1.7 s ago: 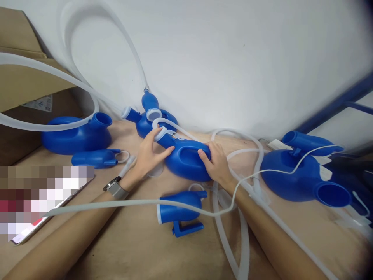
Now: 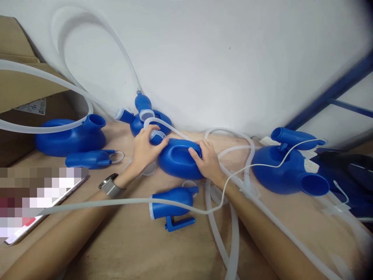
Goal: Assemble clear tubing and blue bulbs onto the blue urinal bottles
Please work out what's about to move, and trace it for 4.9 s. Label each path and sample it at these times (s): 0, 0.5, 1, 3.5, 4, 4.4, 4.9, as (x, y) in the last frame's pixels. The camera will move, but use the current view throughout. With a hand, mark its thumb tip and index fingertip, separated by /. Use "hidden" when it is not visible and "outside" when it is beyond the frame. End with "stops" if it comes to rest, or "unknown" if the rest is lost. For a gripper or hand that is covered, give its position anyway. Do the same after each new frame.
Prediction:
blue bulb receiver with clip handle: (173, 202) (173, 202) (173, 202) (173, 202) (177, 178) (185, 148) (183, 146)
translucent cap with tether: (149, 169) (149, 169) (149, 169) (149, 169) (149, 169) (151, 166) (163, 140)
long clear tube: (235, 237) (235, 237) (235, 237) (207, 251) (208, 249) (206, 256) (206, 256)
left hand: (167, 136)/(161, 129) (166, 137)/(161, 128) (165, 137)/(161, 128) (143, 154)/(146, 144) (141, 171)/(150, 153) (155, 169)/(158, 156) (169, 151)/(170, 121)
right hand: (190, 147)/(192, 149) (181, 152)/(177, 141) (179, 150)/(167, 140) (166, 164)/(164, 160) (171, 193)/(164, 168) (179, 156)/(177, 134) (176, 151)/(177, 133)

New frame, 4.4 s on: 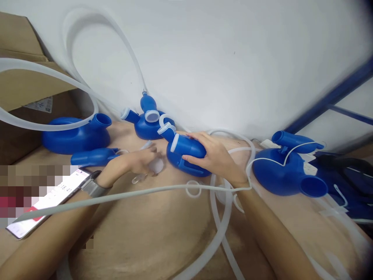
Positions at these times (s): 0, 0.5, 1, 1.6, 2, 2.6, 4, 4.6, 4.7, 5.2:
blue bulb receiver with clip handle: (191, 149) (189, 147) (189, 152) (192, 155) (191, 157) (179, 171) (182, 154) stops
translucent cap with tether: (156, 165) (171, 140) (170, 147) (171, 150) (173, 153) (160, 170) (171, 151) hidden hidden hidden
left hand: (159, 168)/(162, 156) (176, 151)/(177, 123) (170, 134)/(178, 124) (169, 143)/(165, 117) (174, 141)/(188, 140) (164, 133)/(175, 154) (175, 143)/(169, 152) (179, 143)/(169, 154) (179, 144)/(169, 154) (181, 151)/(174, 154)
right hand: (184, 156)/(183, 135) (182, 152)/(183, 134) (180, 155)/(182, 142) (184, 154)/(185, 145) (185, 151)/(184, 147) (172, 163)/(172, 163) (180, 153)/(175, 145) (181, 151)/(180, 147) (182, 151)/(181, 149) (184, 154)/(190, 151)

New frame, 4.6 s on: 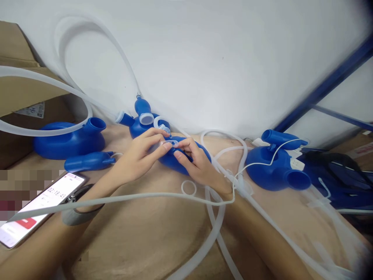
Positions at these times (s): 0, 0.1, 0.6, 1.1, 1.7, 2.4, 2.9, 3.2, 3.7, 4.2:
blue bulb receiver with clip handle: (173, 153) (173, 153) (173, 153) (176, 154) (178, 152) (167, 175) (168, 179) (164, 164) (204, 130) (204, 126)
translucent cap with tether: hidden hidden hidden hidden (164, 144) (151, 173) (151, 179) (149, 158) (225, 119) (229, 117)
left hand: (171, 144)/(163, 155) (171, 145)/(163, 155) (174, 151)/(167, 155) (174, 151)/(167, 155) (172, 154)/(178, 156) (144, 160)/(145, 158) (129, 160)/(131, 157) (136, 156)/(138, 155) (162, 156)/(171, 147) (161, 142)/(163, 141)
right hand: (174, 152)/(173, 148) (175, 152)/(174, 150) (177, 154)/(183, 151) (180, 156)/(187, 156) (181, 156)/(189, 156) (161, 177)/(162, 169) (160, 178)/(158, 175) (170, 155)/(170, 154) (220, 119)/(206, 124) (218, 119)/(206, 121)

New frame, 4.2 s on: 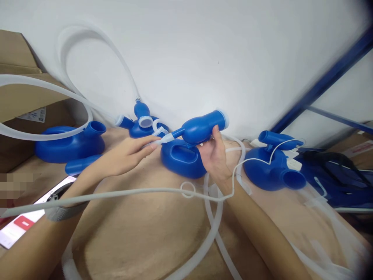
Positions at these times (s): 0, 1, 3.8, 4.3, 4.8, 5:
blue bulb receiver with clip handle: (202, 128) (198, 133) (193, 148) (201, 138) (203, 139) (205, 138)
translucent cap with tether: (224, 119) (220, 129) (215, 141) (227, 132) (230, 132) (231, 132)
long clear tube: (202, 249) (202, 248) (204, 245) (206, 254) (210, 258) (209, 256)
left hand: (160, 144)/(162, 143) (164, 144)/(160, 155) (175, 161)/(168, 163) (173, 151)/(170, 154) (174, 150)/(168, 158) (176, 153)/(171, 158)
right hand: (214, 121)/(203, 123) (211, 125)/(207, 127) (198, 148)/(202, 130) (211, 133)/(214, 118) (209, 137)/(216, 117) (212, 137)/(219, 118)

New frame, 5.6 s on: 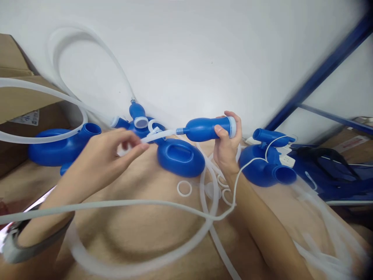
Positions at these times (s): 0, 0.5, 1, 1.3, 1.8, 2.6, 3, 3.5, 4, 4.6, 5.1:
blue bulb receiver with clip handle: (208, 129) (214, 126) (217, 124) (215, 125) (218, 127) (197, 137) (197, 137) (196, 139) (195, 139) (192, 141) (190, 142)
translucent cap with tether: (233, 127) (240, 126) (244, 125) (243, 125) (248, 124) (225, 134) (223, 133) (222, 138) (220, 137) (216, 139) (214, 140)
long clear tube: (181, 250) (168, 222) (168, 218) (166, 221) (164, 221) (161, 226) (161, 227) (162, 227) (162, 229) stops
small metal hose clamp: hidden (142, 133) (139, 129) (138, 131) (144, 138) (163, 145) (162, 145) (164, 147) (165, 148) stops
left hand: (149, 147)/(142, 151) (150, 133)/(156, 136) (142, 126)/(151, 130) (144, 129)/(148, 134) (155, 140)/(154, 148) (171, 148)/(175, 155) (169, 147)/(174, 151) (169, 150)/(171, 158) (170, 151)/(176, 152) (168, 155)/(169, 159) (170, 154)/(175, 160)
right hand: (215, 126)/(224, 114) (224, 122)/(234, 113) (227, 122)/(237, 112) (226, 123)/(235, 111) (223, 130)/(237, 108) (204, 140)/(213, 122) (202, 139)/(213, 122) (201, 145)/(214, 127) (200, 141)/(217, 126) (197, 145)/(213, 130) (196, 144)/(211, 131)

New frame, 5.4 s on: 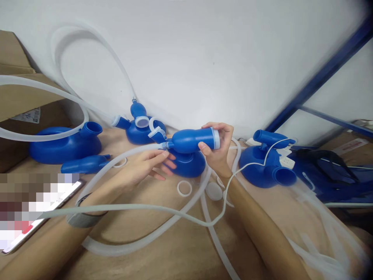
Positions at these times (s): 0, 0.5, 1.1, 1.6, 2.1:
blue bulb receiver with clip handle: (193, 141) (197, 138) (174, 124) (180, 131) (178, 131)
translucent cap with tether: (216, 139) (222, 134) (186, 114) (190, 124) (186, 121)
long clear tube: (161, 229) (164, 235) (185, 241) (193, 245) (195, 246)
small metal hose clamp: (167, 147) (169, 147) (159, 132) (166, 140) (168, 140)
left hand: (173, 151)/(175, 161) (160, 149)/(160, 148) (157, 137)/(154, 148) (168, 143)/(165, 151) (170, 146)/(162, 160)
right hand: (198, 142)/(214, 129) (205, 136)/(217, 124) (183, 145)/(191, 128) (173, 159)/(179, 156) (179, 150)/(187, 153)

